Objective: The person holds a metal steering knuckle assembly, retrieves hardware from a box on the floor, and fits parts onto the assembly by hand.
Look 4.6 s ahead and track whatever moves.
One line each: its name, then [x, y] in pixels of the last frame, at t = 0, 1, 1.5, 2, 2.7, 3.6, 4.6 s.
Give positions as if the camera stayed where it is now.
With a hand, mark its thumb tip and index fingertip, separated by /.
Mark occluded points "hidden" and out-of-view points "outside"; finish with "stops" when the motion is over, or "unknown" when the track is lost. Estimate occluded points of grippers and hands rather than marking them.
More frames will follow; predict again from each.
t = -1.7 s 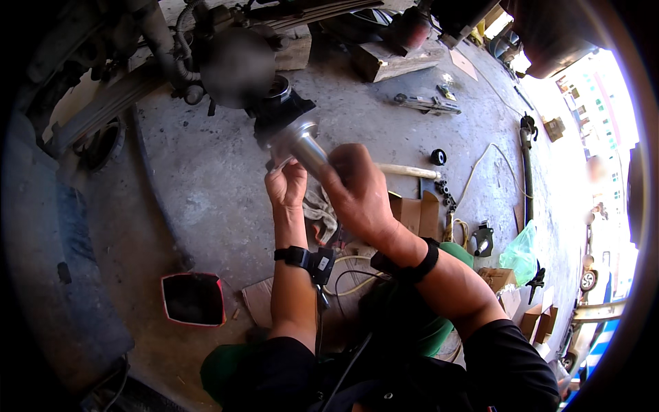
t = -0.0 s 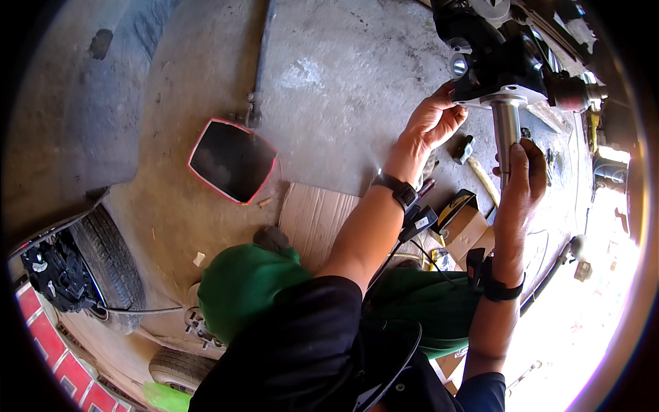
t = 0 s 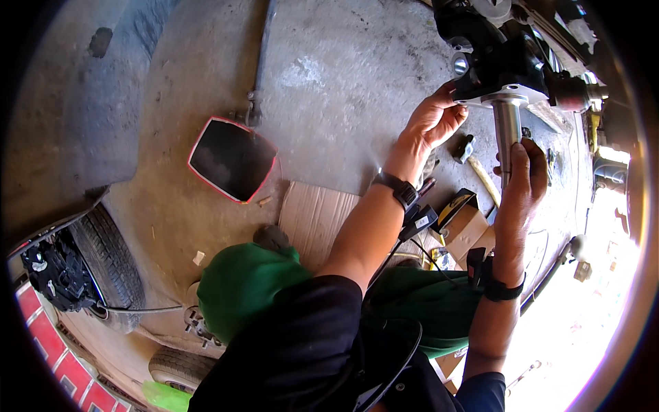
metal steering knuckle with spindle: [502, 95] [490, 89] [488, 92] [482, 81] [462, 56] [465, 46] [464, 52]
left hand: [457, 96]/[458, 78] [436, 82]/[444, 77] [448, 81]/[457, 78] [447, 80]/[451, 68] [430, 74]/[433, 66] [427, 64]/[430, 57] [422, 49]/[426, 44]
right hand: [519, 145]/[517, 141] [511, 140]/[511, 141] [512, 144]/[516, 146] [508, 139]/[512, 142] [487, 134]/[503, 138] stops

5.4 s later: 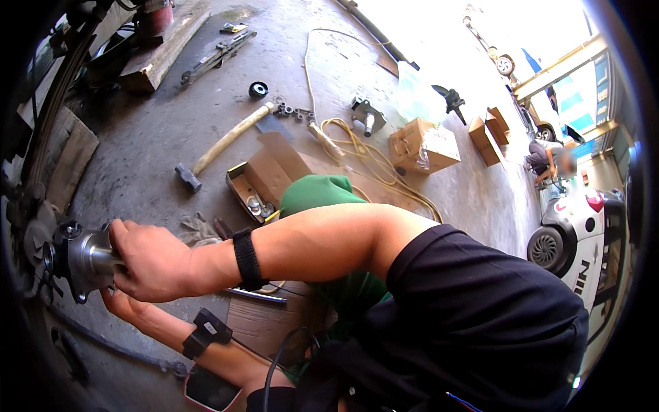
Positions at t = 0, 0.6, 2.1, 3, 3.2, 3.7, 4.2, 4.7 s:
metal steering knuckle with spindle: [88, 260] [88, 256] [90, 256] [107, 235] [108, 228] [111, 217] [115, 203] [114, 191]
left hand: [99, 271]/[98, 252] [100, 270]/[99, 247] [105, 265]/[105, 242] [118, 256]/[113, 241] [116, 253]/[109, 237] [119, 254]/[110, 240] [118, 250]/[114, 241] [120, 233]/[120, 225]
right hand: [124, 272]/[126, 243] [124, 269]/[128, 241] [125, 270]/[127, 243] [126, 263]/[132, 234] [129, 258]/[132, 231] [125, 249]/[129, 229] [130, 239]/[134, 221] [126, 238]/[129, 222]

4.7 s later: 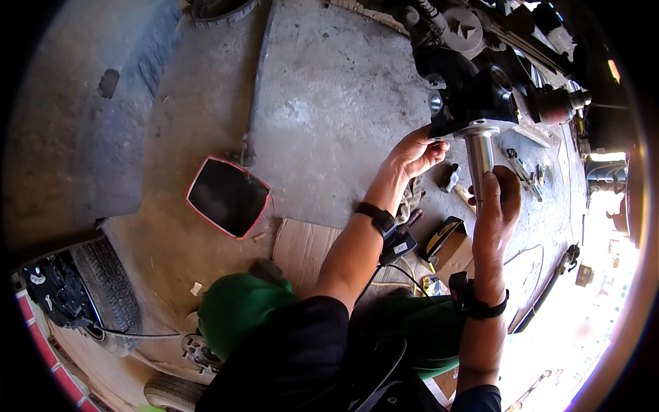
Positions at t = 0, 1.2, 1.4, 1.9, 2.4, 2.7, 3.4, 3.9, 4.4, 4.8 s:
metal steering knuckle with spindle: [476, 124] [482, 122] [483, 122] [475, 118] [453, 109] [465, 111] [481, 202] stops
left hand: [443, 128]/[447, 127] [444, 125]/[447, 124] [445, 122]/[448, 119] [431, 127]/[436, 124] [393, 110]/[398, 106] [385, 69]/[390, 67] [301, 94]/[307, 112] [260, 138]/[272, 159] [294, 117]/[301, 140] [263, 192]/[271, 211]
right hand: [492, 174]/[492, 171] [496, 172]/[492, 170] [497, 172]/[492, 170] [492, 169]/[479, 164] [437, 134]/[427, 123] [427, 121]/[417, 112] [402, 132]/[386, 128] [323, 326]/[317, 328] [305, 318]/[309, 328] [295, 278]/[305, 293]

